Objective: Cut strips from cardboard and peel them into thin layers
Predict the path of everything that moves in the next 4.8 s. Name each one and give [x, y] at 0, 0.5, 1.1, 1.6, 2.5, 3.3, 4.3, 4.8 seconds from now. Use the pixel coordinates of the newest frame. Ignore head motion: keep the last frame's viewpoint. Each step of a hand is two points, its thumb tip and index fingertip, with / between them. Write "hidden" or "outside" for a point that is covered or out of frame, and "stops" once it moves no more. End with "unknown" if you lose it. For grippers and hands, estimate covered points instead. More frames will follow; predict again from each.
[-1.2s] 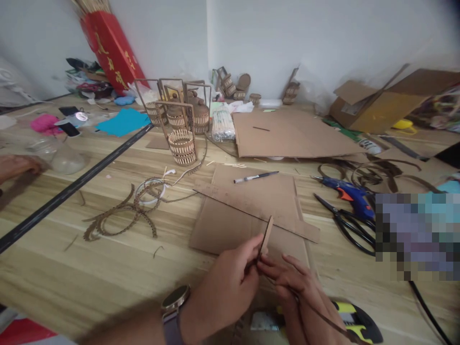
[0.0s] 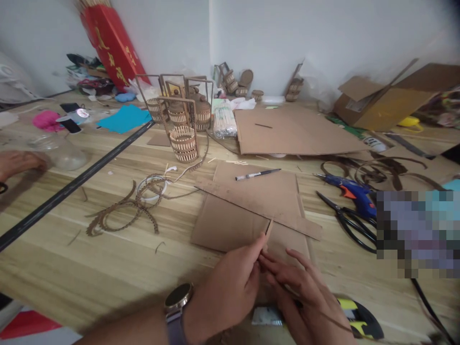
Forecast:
thin brown cardboard strip: [295, 292] [289, 300] [295, 299] [283, 282] [294, 299] [295, 295] stops
left hand: [257, 263]/[270, 236] [255, 270]/[272, 238] [255, 269]/[274, 237] [256, 266]/[271, 236] [256, 263]/[269, 230] [259, 257]/[266, 225] [258, 261]/[263, 223] [257, 258]/[266, 226]
right hand: [272, 278]/[267, 277] [278, 277]/[285, 302] [281, 276]/[294, 296] [270, 274]/[267, 264] [276, 277]/[265, 273] [274, 279]/[269, 270] [274, 279]/[263, 269] [272, 279]/[267, 276]

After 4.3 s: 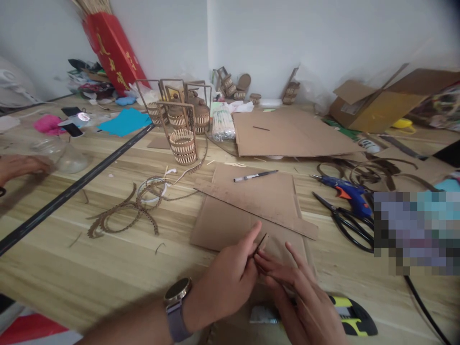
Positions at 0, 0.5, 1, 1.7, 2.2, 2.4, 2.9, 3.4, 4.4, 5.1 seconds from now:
thin brown cardboard strip: [289, 292] [290, 291] [287, 297] [288, 290] [291, 296] [300, 299] [308, 299] [314, 300] [354, 289] hidden
peeled corrugated cardboard layer: hidden hidden [211, 340] [214, 337] [210, 339] [208, 340] [210, 337] [208, 336] [188, 339] [287, 265]
left hand: [255, 260]/[260, 224] [254, 258]/[263, 226] [253, 262]/[263, 228] [254, 260]/[263, 229] [253, 260]/[263, 227] [253, 259]/[262, 228] [253, 258]/[262, 227] [254, 255]/[259, 225] [252, 253]/[260, 226] [282, 295]/[293, 273]
right hand: [270, 278]/[260, 268] [268, 277]/[264, 275] [267, 274]/[259, 274] [267, 273]/[259, 269] [270, 277]/[260, 271] [270, 278]/[262, 272] [270, 278]/[260, 260] [272, 278]/[261, 255] [317, 267]/[313, 278] unknown

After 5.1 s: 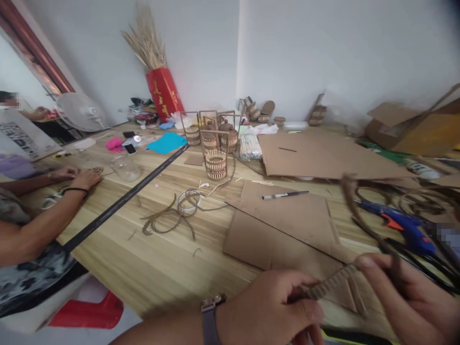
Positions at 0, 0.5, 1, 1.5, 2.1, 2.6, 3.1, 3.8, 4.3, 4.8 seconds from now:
peeled corrugated cardboard layer: [327, 285] [176, 202] [170, 214] [170, 214] [170, 214] hidden hidden hidden hidden hidden
long brown straightedge strip: [287, 228] [287, 228] [287, 228] [288, 226] [289, 229] [293, 233] [290, 244] [291, 253] stops
left hand: [323, 315]/[334, 298] [198, 211]/[198, 224] [215, 219]/[215, 207] [249, 264]/[252, 248] [220, 220]/[221, 215] [255, 273]/[251, 220] [249, 264]/[251, 233] [239, 245]/[250, 239] [242, 248]/[253, 241] [241, 248]/[252, 241]

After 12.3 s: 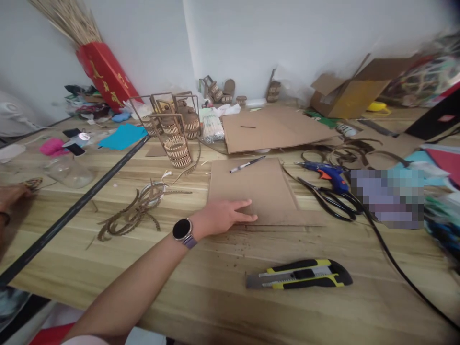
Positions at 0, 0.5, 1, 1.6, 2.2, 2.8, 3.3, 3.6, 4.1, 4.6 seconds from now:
black and clear pen: [247, 164] [247, 164] [247, 164] [268, 172] [320, 225] stops
left hand: [232, 216]/[255, 219] [231, 216]/[255, 219] [231, 217]/[255, 220] [232, 217]/[255, 220] [228, 215]/[256, 220] [231, 216]/[256, 220] [238, 226]/[253, 216] stops

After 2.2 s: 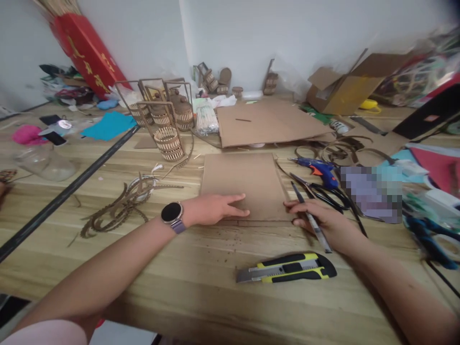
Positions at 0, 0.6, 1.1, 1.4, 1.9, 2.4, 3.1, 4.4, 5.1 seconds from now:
black and clear pen: [311, 219] [310, 216] [310, 217] [310, 217] [311, 217] [310, 217] [310, 218] [357, 207] [296, 226]
left hand: [221, 209]/[249, 215] [224, 210]/[249, 214] [230, 220]/[246, 210] [230, 220]/[246, 210] [230, 220]/[246, 210] [230, 220]/[246, 211] [230, 220]/[247, 211] [230, 217]/[269, 211] [231, 217]/[275, 208]
right hand: [293, 219]/[290, 215] [292, 219]/[291, 215] [292, 218]/[289, 214] [293, 219]/[290, 215] [293, 218]/[290, 215] [293, 219]/[289, 215] [293, 220]/[290, 215] [335, 200]/[315, 203] [255, 223]/[256, 226]

